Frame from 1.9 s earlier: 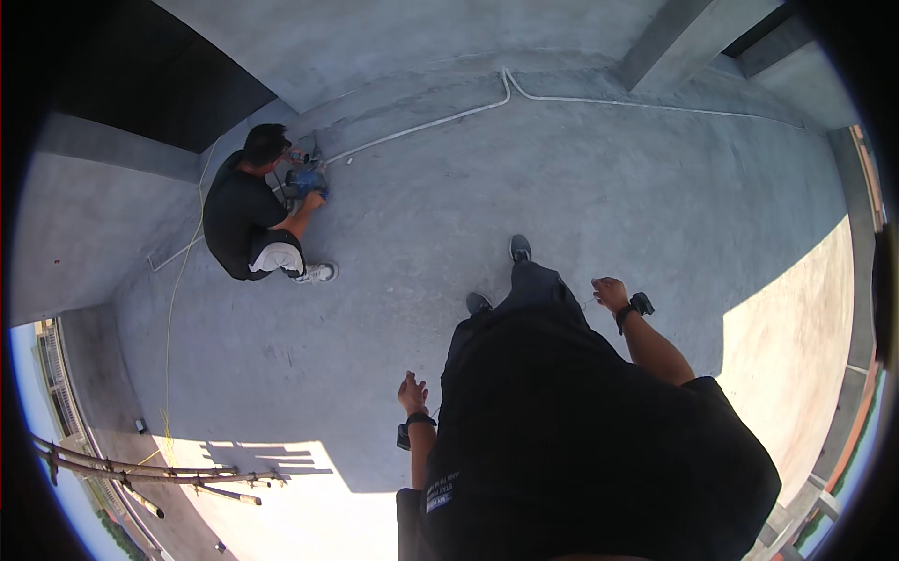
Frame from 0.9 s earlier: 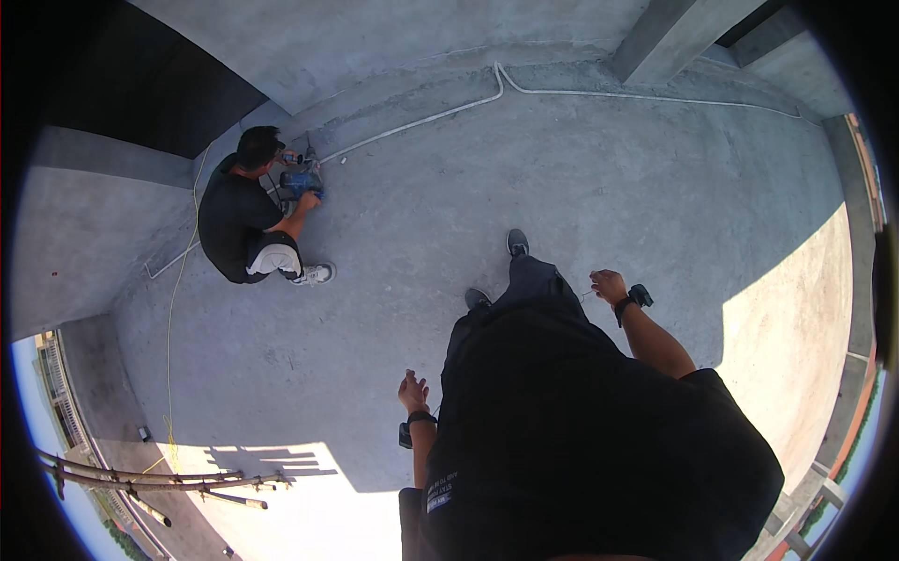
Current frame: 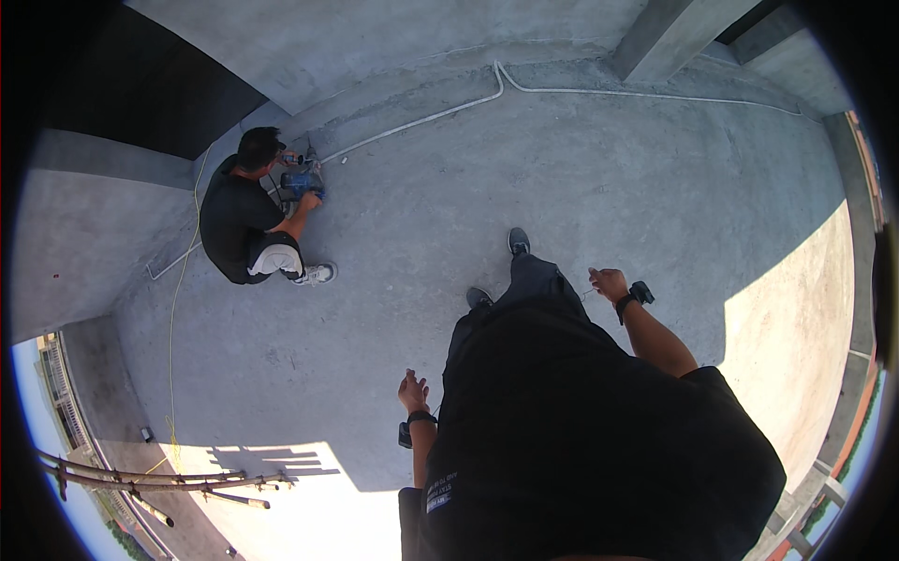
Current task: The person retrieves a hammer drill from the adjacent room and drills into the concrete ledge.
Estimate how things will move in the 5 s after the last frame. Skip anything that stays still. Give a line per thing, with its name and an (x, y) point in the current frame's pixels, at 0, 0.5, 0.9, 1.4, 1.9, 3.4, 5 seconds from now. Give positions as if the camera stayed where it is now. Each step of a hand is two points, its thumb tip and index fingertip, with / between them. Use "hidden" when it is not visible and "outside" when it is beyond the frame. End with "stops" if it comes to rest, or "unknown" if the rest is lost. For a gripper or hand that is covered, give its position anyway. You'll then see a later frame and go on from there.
left hand: (408, 365)/(414, 367) (410, 365)/(416, 367) (412, 367)/(419, 369) (412, 368)/(418, 369) (411, 369)/(417, 370) (417, 302)/(416, 307) unknown
right hand: (591, 268)/(593, 278) (592, 268)/(594, 280) (598, 264)/(593, 277) (601, 262)/(592, 279) (608, 260)/(593, 277) (594, 271)/(596, 279) (592, 275)/(588, 281)

